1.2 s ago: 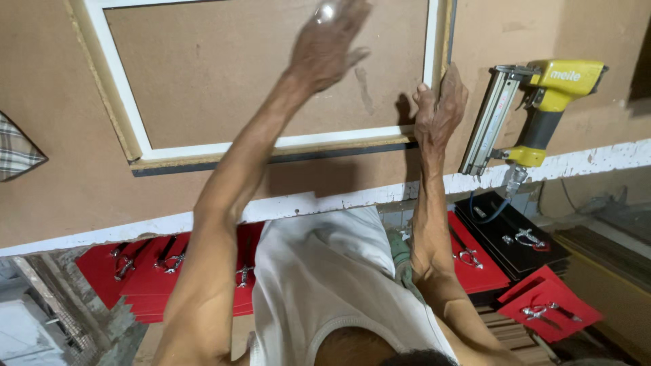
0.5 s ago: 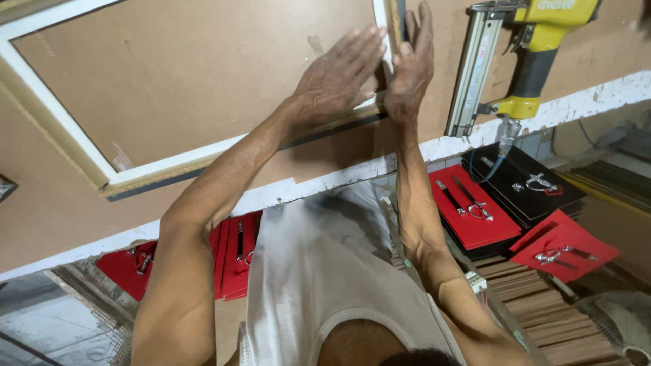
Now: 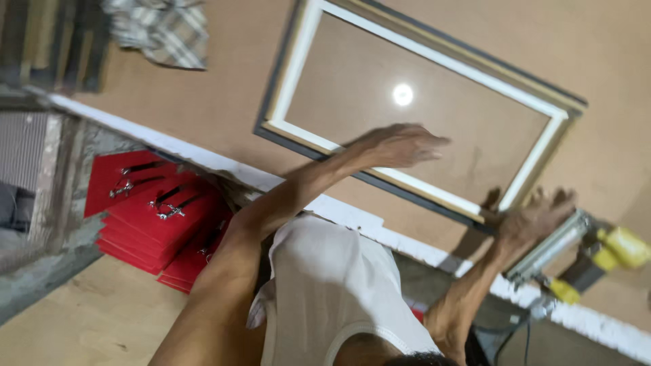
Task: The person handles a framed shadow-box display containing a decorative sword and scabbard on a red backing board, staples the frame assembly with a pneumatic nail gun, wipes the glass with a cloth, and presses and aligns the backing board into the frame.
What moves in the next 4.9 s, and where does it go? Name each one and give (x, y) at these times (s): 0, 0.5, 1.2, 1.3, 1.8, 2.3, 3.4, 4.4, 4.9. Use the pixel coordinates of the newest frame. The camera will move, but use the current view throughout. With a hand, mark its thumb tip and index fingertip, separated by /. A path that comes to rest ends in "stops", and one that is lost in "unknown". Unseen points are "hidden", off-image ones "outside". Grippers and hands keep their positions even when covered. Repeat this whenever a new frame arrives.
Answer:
red backing board with sword and scabbard: (425, 362) (425, 362) (425, 362) (425, 362) (424, 364) outside (505, 252) (463, 220) (473, 221)
left hand: (426, 158)/(439, 143) (282, 139)/(288, 130) (399, 299)/(395, 291) (396, 305)/(390, 296) (373, 290)/(366, 280) (387, 292)/(384, 285) (460, 282)/(472, 275) (418, 270)/(432, 251) (427, 270)/(440, 252)
right hand: (549, 197)/(575, 187) (383, 199)/(398, 181) outside outside outside outside outside (527, 337)/(529, 337) (537, 349)/(541, 345)

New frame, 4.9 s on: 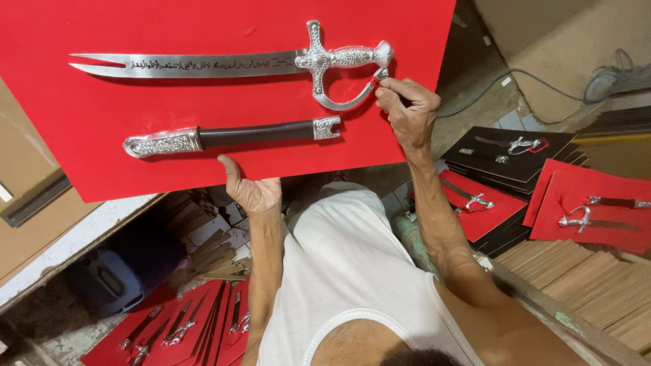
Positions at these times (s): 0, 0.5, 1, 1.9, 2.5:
red backing board with sword and scabbard: (239, 83) (219, 88) (176, 64) (103, 78) (88, 69)
left hand: (221, 158)/(228, 134) (219, 158)/(228, 137) (27, 187)/(18, 173) outside outside
right hand: (382, 91)/(381, 84) (432, 52)/(434, 40) (362, 6)/outside outside outside

